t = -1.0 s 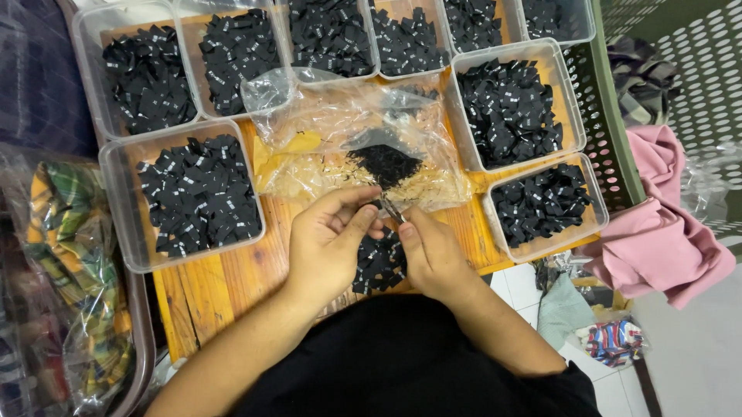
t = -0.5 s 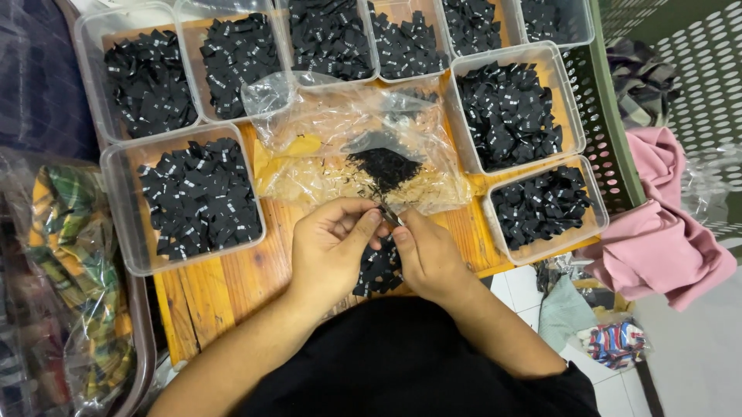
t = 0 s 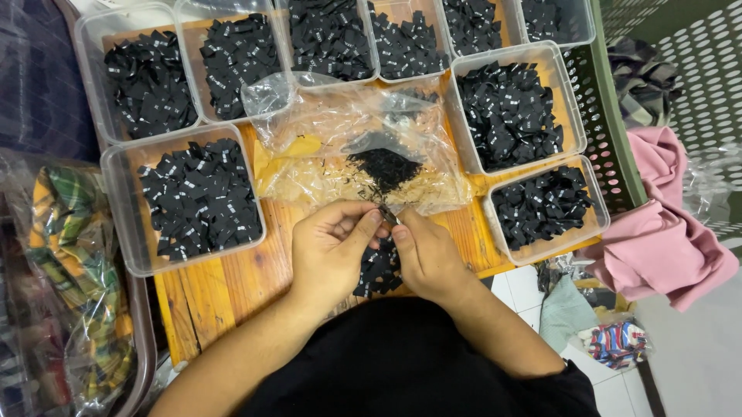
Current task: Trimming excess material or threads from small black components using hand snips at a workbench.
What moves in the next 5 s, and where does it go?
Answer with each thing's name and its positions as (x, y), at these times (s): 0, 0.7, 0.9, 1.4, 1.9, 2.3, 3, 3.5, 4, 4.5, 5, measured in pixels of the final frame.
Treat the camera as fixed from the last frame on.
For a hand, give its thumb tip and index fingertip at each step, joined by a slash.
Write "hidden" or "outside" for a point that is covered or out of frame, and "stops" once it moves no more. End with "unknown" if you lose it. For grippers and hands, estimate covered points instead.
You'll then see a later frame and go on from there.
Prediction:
pink-handled thread snips: (391, 218) (388, 217) (387, 215) (396, 210) (413, 212) (425, 225) (431, 225) (432, 229) (431, 229) (428, 228) (425, 234)
small black fabric label: hidden hidden hidden hidden hidden hidden hidden hidden (345, 238) (344, 245) (376, 246)
left hand: (377, 214)/(378, 205) (374, 212)/(376, 207) (372, 212)/(374, 207) (374, 207)/(377, 200) (346, 202)/(371, 191) (372, 213)/(376, 196) (307, 42)/(322, 20) (367, 219)/(371, 206) (345, 248)/(345, 228) (338, 259)/(335, 253) (369, 253)/(372, 243)
right hand: (403, 224)/(394, 236) (398, 224)/(394, 238) (397, 222)/(394, 237) (411, 208)/(405, 246) (425, 213)/(403, 233) (409, 228)/(408, 218) (412, 235)/(408, 226) (413, 235)/(408, 225) (414, 236)/(407, 224) (408, 238)/(402, 225) (395, 240)/(394, 232)

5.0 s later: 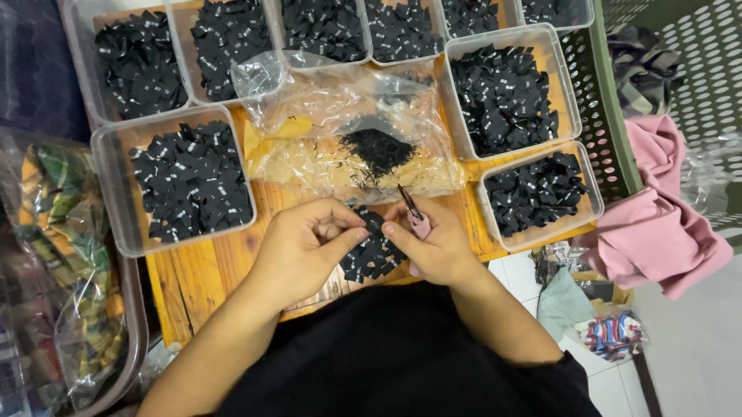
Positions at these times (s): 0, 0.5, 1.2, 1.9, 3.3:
pink-handled thread snips: (415, 217) (418, 215) (390, 218) (389, 219) (412, 200)
small black fabric label: (365, 227) (379, 214) (377, 207) (380, 209) hidden
left hand: (358, 234)/(361, 225) (373, 218)/(376, 206) (371, 206)/(373, 196) (372, 210)/(374, 202) (363, 182)/(368, 159)
right hand: (385, 222)/(385, 214) (390, 215)/(389, 210) (398, 223)/(390, 224) (400, 223)/(391, 229) (394, 197)/(386, 189)

